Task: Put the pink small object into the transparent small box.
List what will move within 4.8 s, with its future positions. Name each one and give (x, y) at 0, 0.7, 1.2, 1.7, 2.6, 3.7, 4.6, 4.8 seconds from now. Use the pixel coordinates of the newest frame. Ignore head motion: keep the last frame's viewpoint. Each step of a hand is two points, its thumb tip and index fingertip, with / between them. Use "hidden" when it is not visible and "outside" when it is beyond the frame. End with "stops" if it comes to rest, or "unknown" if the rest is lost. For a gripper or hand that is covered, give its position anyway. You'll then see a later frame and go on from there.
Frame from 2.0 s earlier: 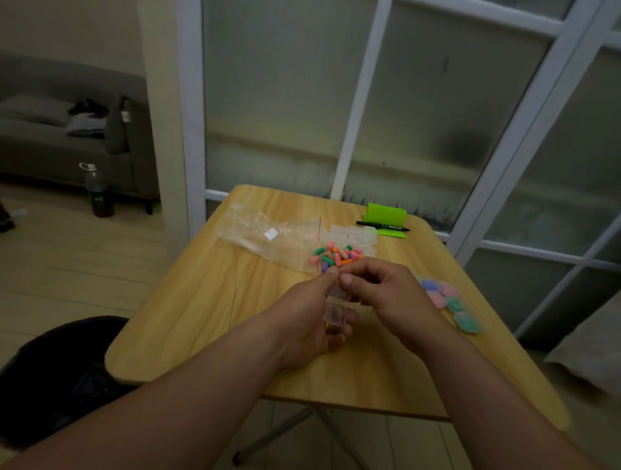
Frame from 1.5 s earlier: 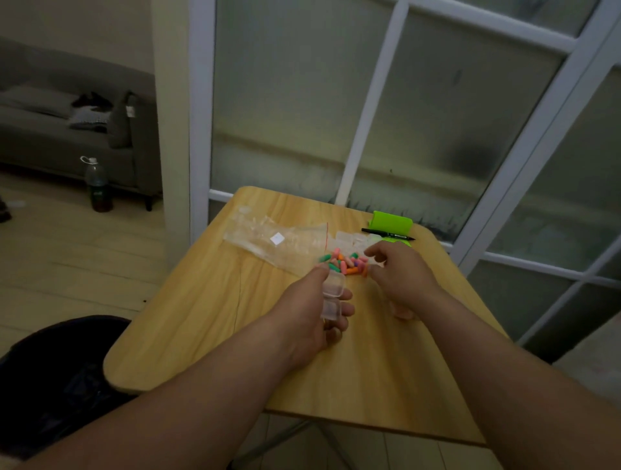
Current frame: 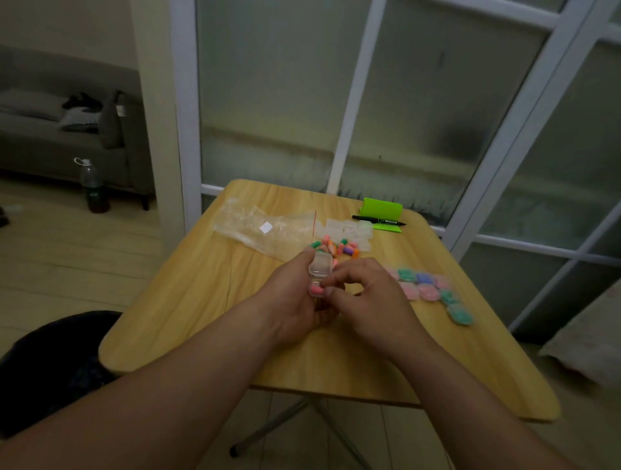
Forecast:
small transparent hinged box: (319, 276) (301, 269) (296, 268) (302, 269) (318, 270) (336, 279) (383, 288) (432, 299)
pink foam earplug: (316, 289) (301, 282) (295, 281) (301, 282) (317, 286) hidden hidden hidden
pink foam earplug: hidden (333, 264) hidden hidden (315, 277) hidden hidden hidden
left hand: (318, 249)/(342, 260) (290, 234)/(322, 258) (285, 234)/(320, 258) (293, 237)/(322, 261) (315, 243)/(342, 262) (345, 285)/(357, 276) (383, 290)/(390, 290) (375, 275)/(381, 276)
right hand: (319, 291)/(322, 287) (356, 262)/(347, 253) (332, 265)/(328, 265) (343, 266)/(347, 265) (325, 275)/(318, 269) (333, 292)/(342, 254) (375, 289)/(379, 280) (423, 294)/(432, 289)

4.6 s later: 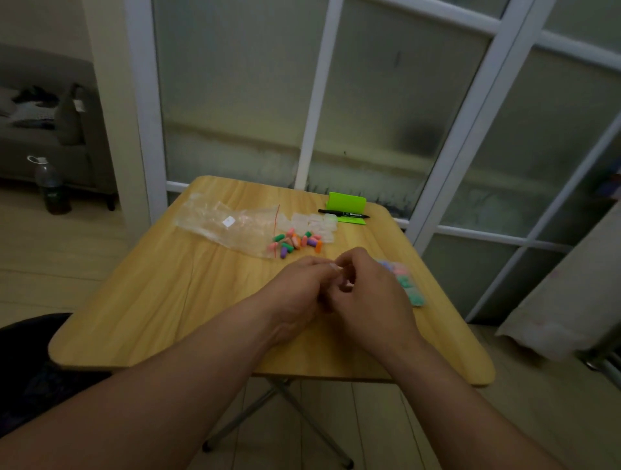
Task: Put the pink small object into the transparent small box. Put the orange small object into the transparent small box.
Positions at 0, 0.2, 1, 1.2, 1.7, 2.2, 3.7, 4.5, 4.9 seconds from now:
small transparent hinged box: (339, 274) (386, 283) (395, 291) (391, 288) hidden hidden hidden hidden hidden
small transparent hinged box: hidden hidden hidden hidden hidden (330, 235) (309, 265) (308, 271) (307, 270)
left hand: (338, 277)/(346, 277) (332, 263)/(338, 264) (324, 251)/(329, 250) (309, 246)/(317, 245) (272, 234)/(284, 234) (261, 213)/(279, 221) (315, 266)/(317, 258) (312, 273)/(314, 262) (308, 273)/(309, 263)
right hand: (331, 275)/(335, 267) (377, 279)/(385, 274) (391, 287)/(395, 285) (382, 285)/(390, 281) (347, 251)/(350, 245) (325, 241)/(327, 230) (317, 254)/(313, 257) (310, 263)/(311, 268) (308, 265)/(309, 268)

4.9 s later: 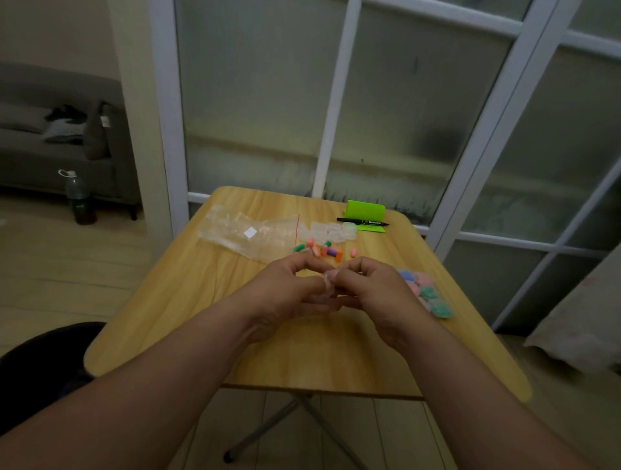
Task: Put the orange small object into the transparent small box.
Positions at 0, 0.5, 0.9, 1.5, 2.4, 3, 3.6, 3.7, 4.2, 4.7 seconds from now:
small transparent hinged box: (330, 282) (330, 284) (291, 273) (284, 273) (301, 275) (290, 273) (291, 267) (290, 267) (290, 268) (310, 277)
orange foam earplug: (329, 272) (329, 272) (329, 272) (327, 272) (298, 280) (289, 285) (290, 279) (289, 278) (288, 280) (309, 291)
orange foam earplug: (339, 255) (339, 255) (339, 255) (339, 255) (339, 255) (339, 255) (338, 257) (336, 258) (326, 267) (311, 280)
left hand: (331, 286)/(332, 275) (326, 304)/(336, 276) (294, 243)/(314, 267) (284, 248)/(306, 265) (303, 250)/(329, 257) (287, 246)/(309, 264) (286, 241)/(308, 258) (285, 240)/(309, 257) (285, 241)/(308, 260) (309, 246)/(335, 262)
right hand: (331, 276)/(332, 280) (344, 263)/(336, 261) (355, 233)/(346, 237) (334, 268)/(334, 269) (306, 282)/(304, 279) (340, 266)/(333, 263) (342, 250)/(346, 241) (333, 249)/(344, 243) (347, 251)/(349, 245) (319, 278)/(317, 275)

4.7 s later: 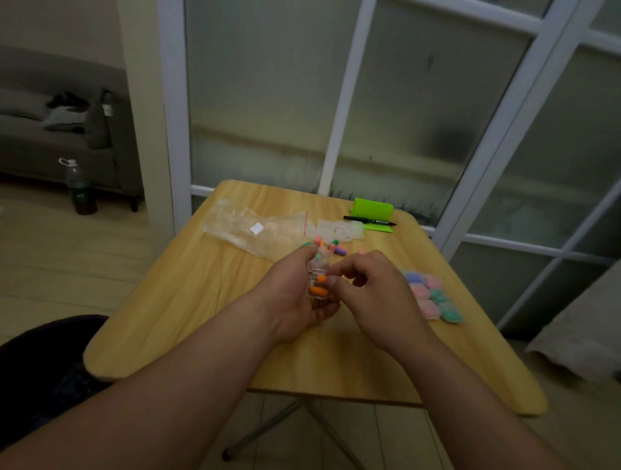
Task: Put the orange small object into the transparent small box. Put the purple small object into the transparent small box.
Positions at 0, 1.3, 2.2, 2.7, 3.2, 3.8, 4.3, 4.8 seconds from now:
small transparent hinged box: (318, 276) (317, 284) (338, 287) (384, 295) (408, 301) (409, 305) stops
orange foam earplug: (318, 291) (314, 289) (359, 295) (385, 299) (405, 303) (408, 308) stops
orange foam earplug: (321, 280) hidden hidden (384, 292) hidden hidden (410, 306) (410, 306)
left hand: (319, 245)/(344, 262) (312, 244)/(344, 269) (335, 288)/(353, 280) (372, 302)/(381, 296) (348, 275)/(350, 273) (336, 259)/(344, 259) (333, 249)/(341, 248) (334, 250)/(342, 248)
right hand: (329, 278)/(327, 275) (316, 300)/(314, 282) (331, 292)/(328, 274) (368, 298)/(360, 273) (398, 300)/(393, 285) (393, 285)/(392, 276) (355, 236)/(344, 219) (350, 244)/(349, 234)

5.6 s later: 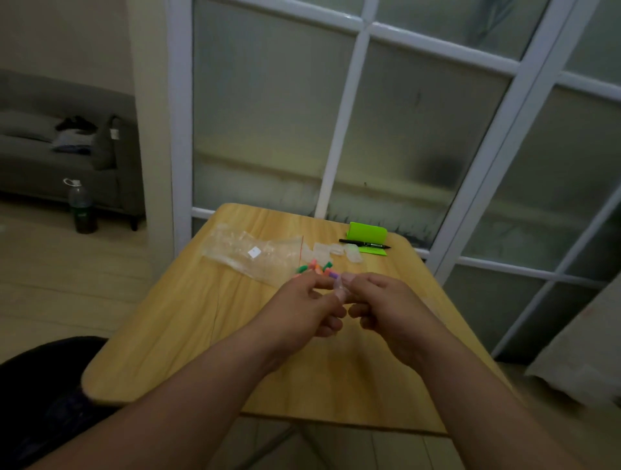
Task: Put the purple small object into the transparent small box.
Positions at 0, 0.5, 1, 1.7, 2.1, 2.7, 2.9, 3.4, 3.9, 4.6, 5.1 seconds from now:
small transparent hinged box: (342, 289) (332, 298) (333, 301) (334, 319) (329, 323) (328, 328) (333, 329) (330, 327) (278, 301) (282, 303) (303, 304)
purple foam earplug: (306, 284) (306, 284) (306, 284) (306, 284) (306, 284) (306, 284) (306, 284) (306, 284) (306, 284) (320, 281) (305, 313)
left hand: (348, 286)/(352, 287) (337, 298)/(341, 280) (340, 302)/(340, 289) (339, 326)/(344, 308) (329, 334)/(336, 317) (333, 338)/(332, 324) (317, 330)/(328, 317) (333, 347)/(343, 324) (274, 278)/(295, 292) (279, 278)/(299, 292) (306, 281)/(327, 285)
right hand: (344, 276)/(335, 291) (340, 289)/(327, 288) (344, 296)/(338, 290) (332, 311)/(334, 309) (327, 317)/(330, 312) (325, 322)/(328, 318) (339, 319)/(335, 311) (342, 303)/(332, 310) (320, 287)/(320, 289) (325, 283)/(328, 303) (313, 297)/(314, 294)

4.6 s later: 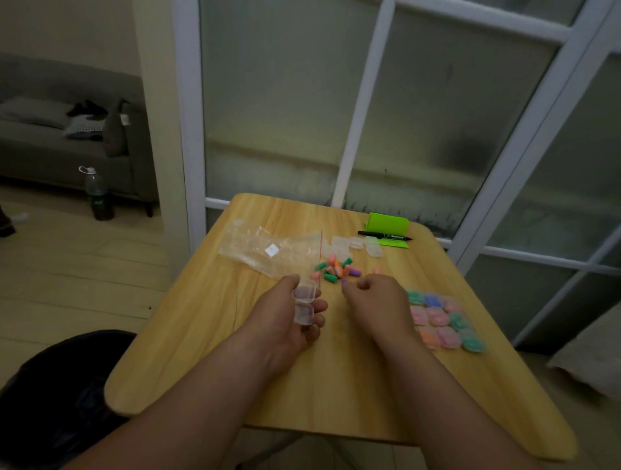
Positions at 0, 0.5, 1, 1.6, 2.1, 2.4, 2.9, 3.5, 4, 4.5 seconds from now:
small transparent hinged box: (305, 305) (326, 306) (326, 303) (324, 300) (324, 300) (325, 299) (338, 307) (341, 306) (346, 312) (343, 325)
purple foam earplug: (343, 281) (331, 319) (325, 317) (322, 317) (323, 317) (325, 316) (339, 325) (341, 323) (345, 329) (344, 330)
purple foam earplug: (354, 272) (354, 272) (354, 272) (354, 272) (356, 271) (368, 272) (372, 297) (343, 317) stops
left hand: (301, 279)/(322, 294) (329, 283)/(351, 286) (329, 282)/(353, 286) (325, 281)/(344, 291) (324, 279)/(343, 289) (325, 280)/(344, 289) (337, 284)/(358, 296) (341, 282)/(364, 290) (342, 277)/(369, 294) (349, 305)/(367, 306)
right hand: (348, 282)/(351, 303) (338, 302)/(339, 299) (343, 302)/(339, 297) (362, 274)/(358, 270) (354, 268)/(357, 267) (370, 271)/(366, 269) (373, 296)/(373, 288) (350, 312)/(351, 304) (365, 296)/(353, 281) (336, 336)/(343, 316)

